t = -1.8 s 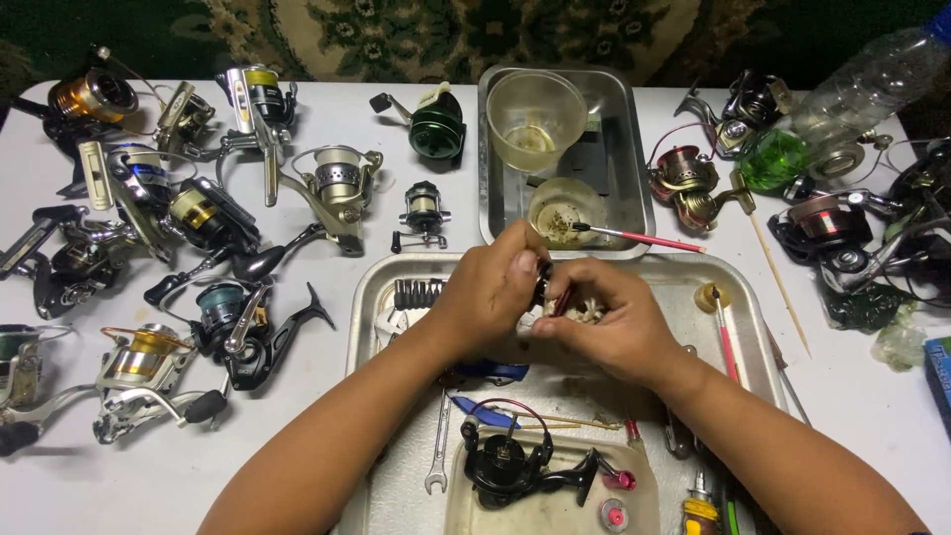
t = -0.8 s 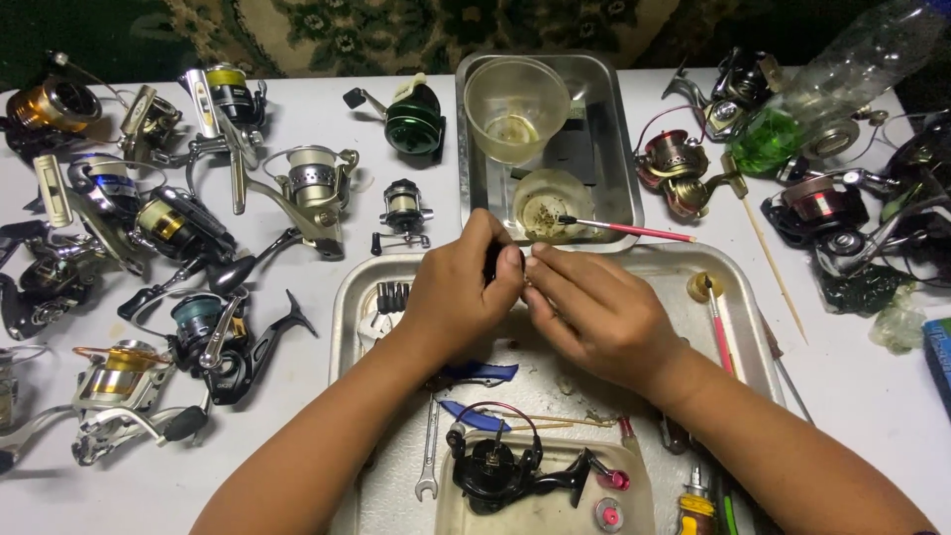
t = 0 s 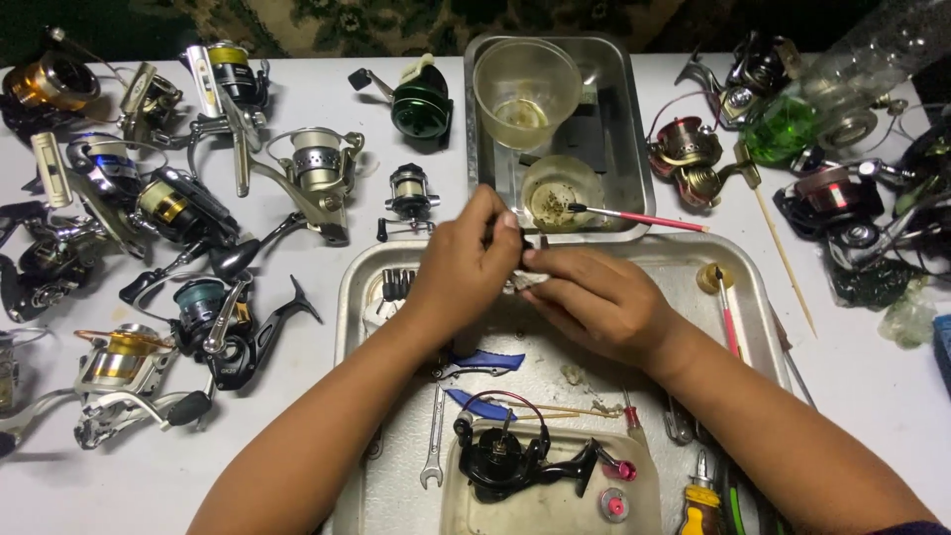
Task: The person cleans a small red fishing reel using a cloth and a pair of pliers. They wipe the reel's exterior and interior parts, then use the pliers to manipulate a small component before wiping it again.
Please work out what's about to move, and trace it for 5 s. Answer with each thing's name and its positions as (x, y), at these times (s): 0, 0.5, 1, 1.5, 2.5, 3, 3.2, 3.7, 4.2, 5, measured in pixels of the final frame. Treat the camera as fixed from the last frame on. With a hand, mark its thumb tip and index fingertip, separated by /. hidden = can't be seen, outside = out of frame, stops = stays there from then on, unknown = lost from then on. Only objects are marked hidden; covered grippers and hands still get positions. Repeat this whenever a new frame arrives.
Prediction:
red and black reel spool: (526, 242) (510, 248) (515, 254) (531, 263) (555, 289) (545, 285) stops
small dirty white cloth wad: (528, 278) (554, 253) (552, 269) (554, 257) (563, 266) hidden hidden hidden hidden (556, 265)
left hand: (513, 224)/(509, 231) (522, 233)/(510, 229) (539, 252)/(517, 236) (539, 261)/(518, 237) (543, 279)/(545, 261) (515, 256)/(536, 250) (517, 261)/(542, 256) (514, 257)/(539, 249) (514, 255)/(537, 243) (554, 263)/(554, 251)
right hand: (526, 288)/(531, 289) (584, 266)/(576, 243) (575, 285)/(556, 278) (536, 297)/(546, 265) (565, 264)/(577, 285) (537, 321)/(555, 267) (536, 330)/(555, 275) (530, 318)/(558, 261) (524, 316)/(549, 263) (540, 305)/(553, 273)

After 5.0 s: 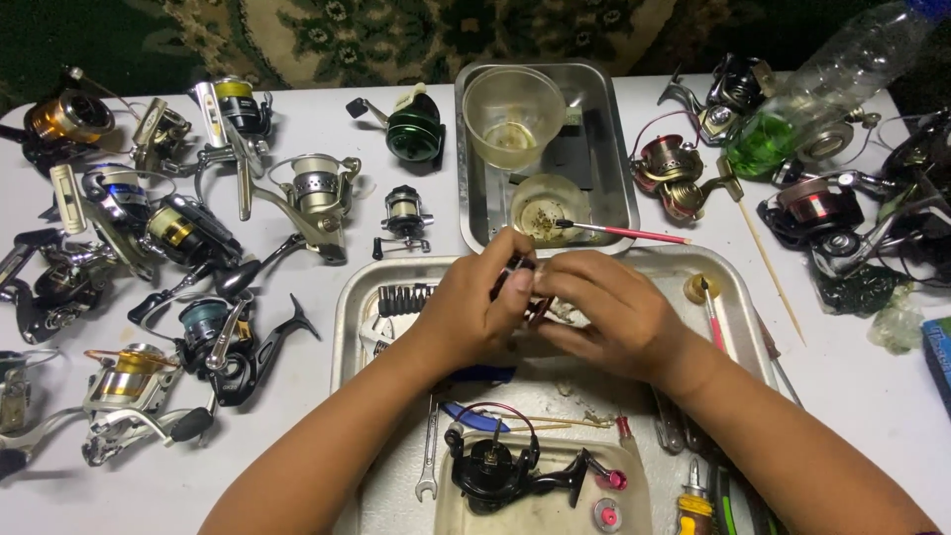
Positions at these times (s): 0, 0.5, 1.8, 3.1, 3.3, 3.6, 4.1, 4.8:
red and black reel spool: (532, 297) (514, 288) (523, 299) (529, 309) (523, 300) (520, 301) (518, 302) (507, 306)
small dirty white cloth wad: (538, 278) hidden hidden (534, 294) (536, 305) hidden hidden hidden
left hand: (535, 276)/(538, 264) (530, 294)/(523, 258) (501, 271)/(525, 268) (507, 293)/(531, 272) (513, 288)/(536, 270) (494, 288)/(520, 266) (498, 294)/(513, 265) (481, 307)/(503, 275)
right hand: (524, 316)/(534, 285) (522, 315)/(535, 267) (515, 323)/(529, 274) (514, 337)/(528, 295) (518, 337)/(530, 308) (510, 342)/(532, 283) (516, 342)/(535, 285) (500, 353)/(518, 292)

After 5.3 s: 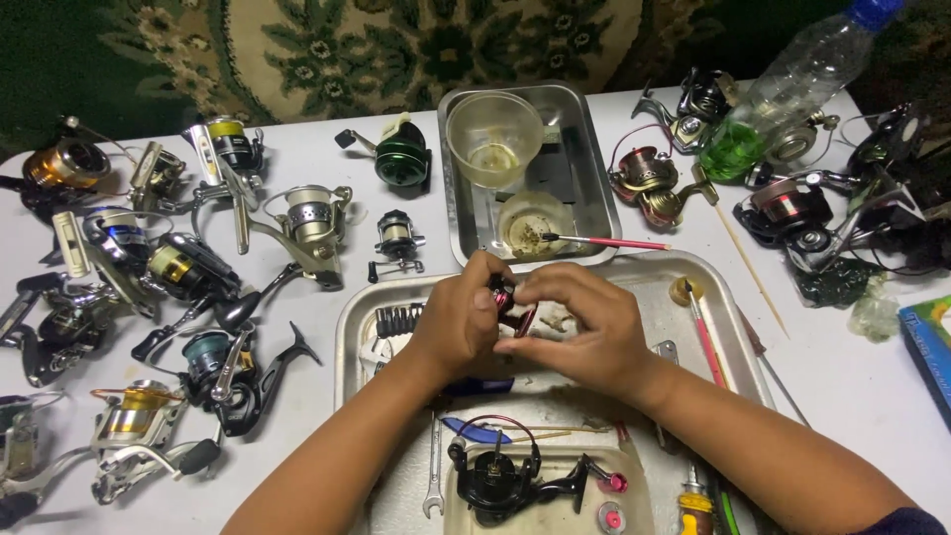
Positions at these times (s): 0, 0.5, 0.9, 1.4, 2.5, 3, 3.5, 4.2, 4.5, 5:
red and black reel spool: (511, 306) (509, 310) (514, 295) (527, 259) (519, 253) (519, 282) (545, 265) (536, 277) (543, 268) (535, 277)
small dirty white cloth wad: hidden hidden (564, 265) (592, 221) (530, 289) (521, 311) (514, 285) (517, 263) (521, 265) (509, 266)
left hand: (493, 304)/(508, 282) (488, 308)/(502, 280) (493, 281)/(515, 263) (527, 287)/(519, 246) (538, 303)/(521, 224) (517, 330)/(528, 254) (516, 287)/(530, 229) (515, 274)/(521, 233) (517, 271)/(524, 250) (516, 272)/(530, 235)
right hand: (499, 343)/(517, 302) (501, 344)/(513, 292) (567, 256)/(567, 239) (600, 226)/(610, 191) (539, 283)/(546, 267) (543, 294)/(529, 259) (558, 271)/(543, 212) (539, 290)/(526, 226) (537, 283)/(538, 230) (522, 307)/(532, 246)

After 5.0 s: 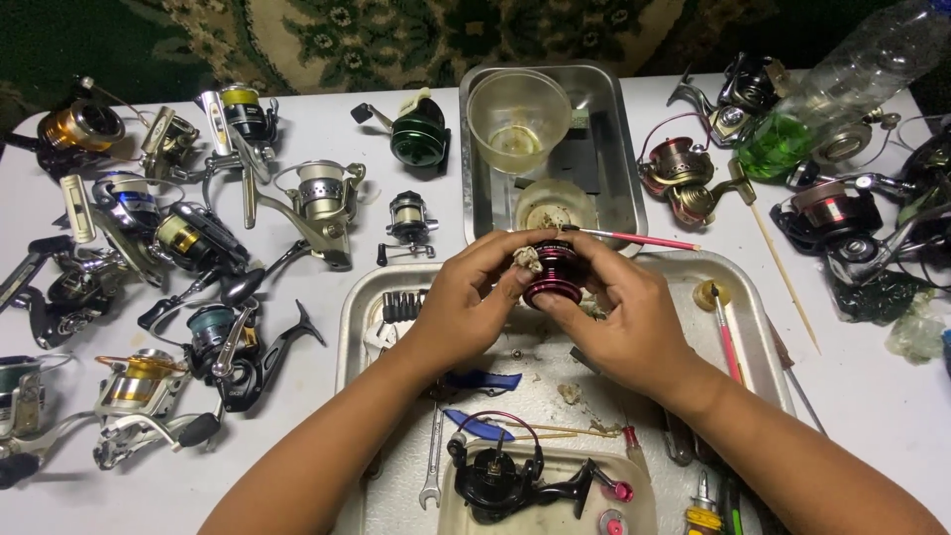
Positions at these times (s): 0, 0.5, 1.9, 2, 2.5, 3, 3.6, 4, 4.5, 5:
red and black reel spool: (553, 273) (559, 275) (559, 285) (544, 299) (545, 287) (548, 279) (557, 272) (553, 286) stops
small dirty white cloth wad: (526, 260) (535, 266) (549, 265) (543, 272) (538, 259) (533, 252) (537, 251) (539, 260) (538, 252) (544, 257)
left hand: (532, 267)/(551, 228) (534, 274)/(555, 228) (542, 279)/(549, 267) (542, 283)/(540, 275) (536, 274)/(539, 261) (531, 265)/(544, 252) (522, 268)/(539, 234) (534, 270)/(546, 252) (531, 266)/(539, 247) (533, 270)/(541, 256)
right hand: (537, 304)/(552, 240) (541, 296)/(552, 242) (549, 309)/(553, 250) (534, 321)/(542, 269) (535, 312)/(542, 243) (542, 301)/(545, 234) (544, 295)/(549, 235) stops

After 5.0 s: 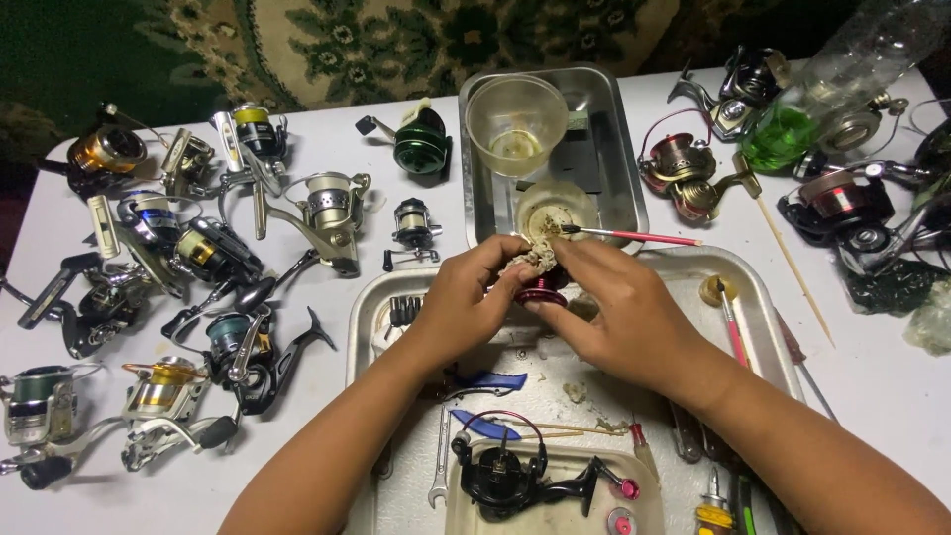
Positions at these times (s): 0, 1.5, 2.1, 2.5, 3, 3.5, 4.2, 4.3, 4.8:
red and black reel spool: (541, 285) (530, 283) (543, 258) (536, 284) (537, 270) (538, 290) (534, 294) (538, 292) (543, 288)
small dirty white cloth wad: (538, 257) (530, 249) (521, 241) (536, 255) (519, 244) (534, 260) (531, 265) (533, 265) (539, 265)
left hand: (527, 270)/(535, 256) (522, 261)/(529, 245) (518, 259)/(530, 229) (526, 267)/(533, 242) (514, 256)/(532, 238) (530, 272)/(537, 259) (536, 276)/(532, 268) (533, 271)/(537, 255) (537, 277)/(539, 264)
right hand: (536, 303)/(542, 241) (532, 307)/(530, 242) (543, 288)/(554, 221) (530, 301)/(536, 241) (532, 298)/(542, 231) (541, 308)/(539, 249) (537, 312)/(536, 256) (538, 306)/(535, 250) (547, 307)/(544, 249)

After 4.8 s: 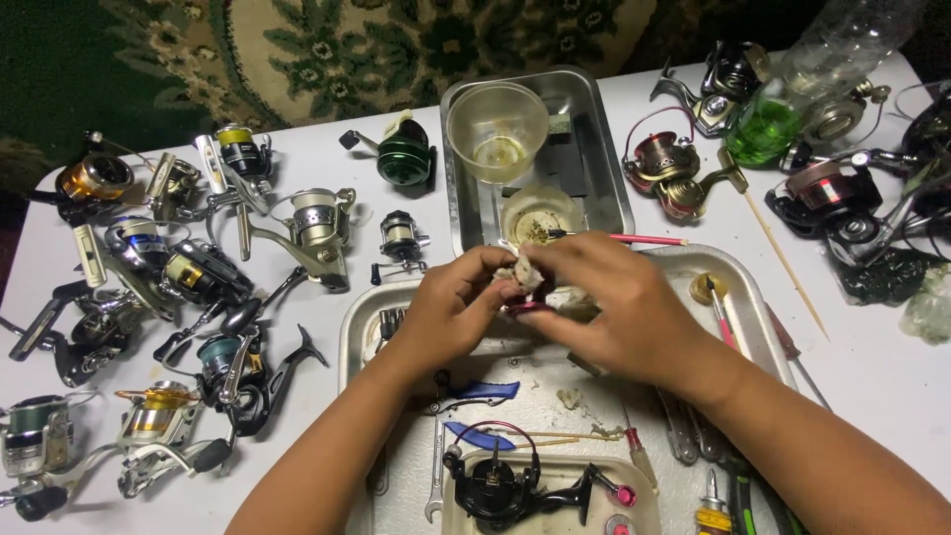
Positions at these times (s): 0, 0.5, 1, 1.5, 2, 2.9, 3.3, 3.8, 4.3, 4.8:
red and black reel spool: (526, 296) (525, 312) (531, 312) (530, 317) (523, 301) (528, 302) (532, 282) (540, 264) (534, 268) (536, 297)
small dirty white cloth wad: (522, 273) (516, 278) (518, 285) (520, 294) (512, 289) (505, 323) (498, 299) (484, 281) (508, 283) (516, 290)
left hand: (519, 285)/(522, 271) (528, 292)/(504, 289) (528, 294)/(511, 283) (519, 301)/(509, 287) (514, 297)/(509, 287) (517, 304)/(520, 272) (507, 274)/(515, 253) (484, 263)/(487, 243) (509, 288)/(507, 259) (513, 292)/(512, 285)
right hand: (531, 315)/(525, 257) (525, 322)/(523, 269) (531, 318)/(521, 274) (535, 317)/(521, 277) (537, 319)/(526, 269) (534, 312)/(526, 273) (525, 317)/(529, 254) (539, 301)/(550, 232) (538, 300)/(537, 226) (540, 323)/(518, 261)

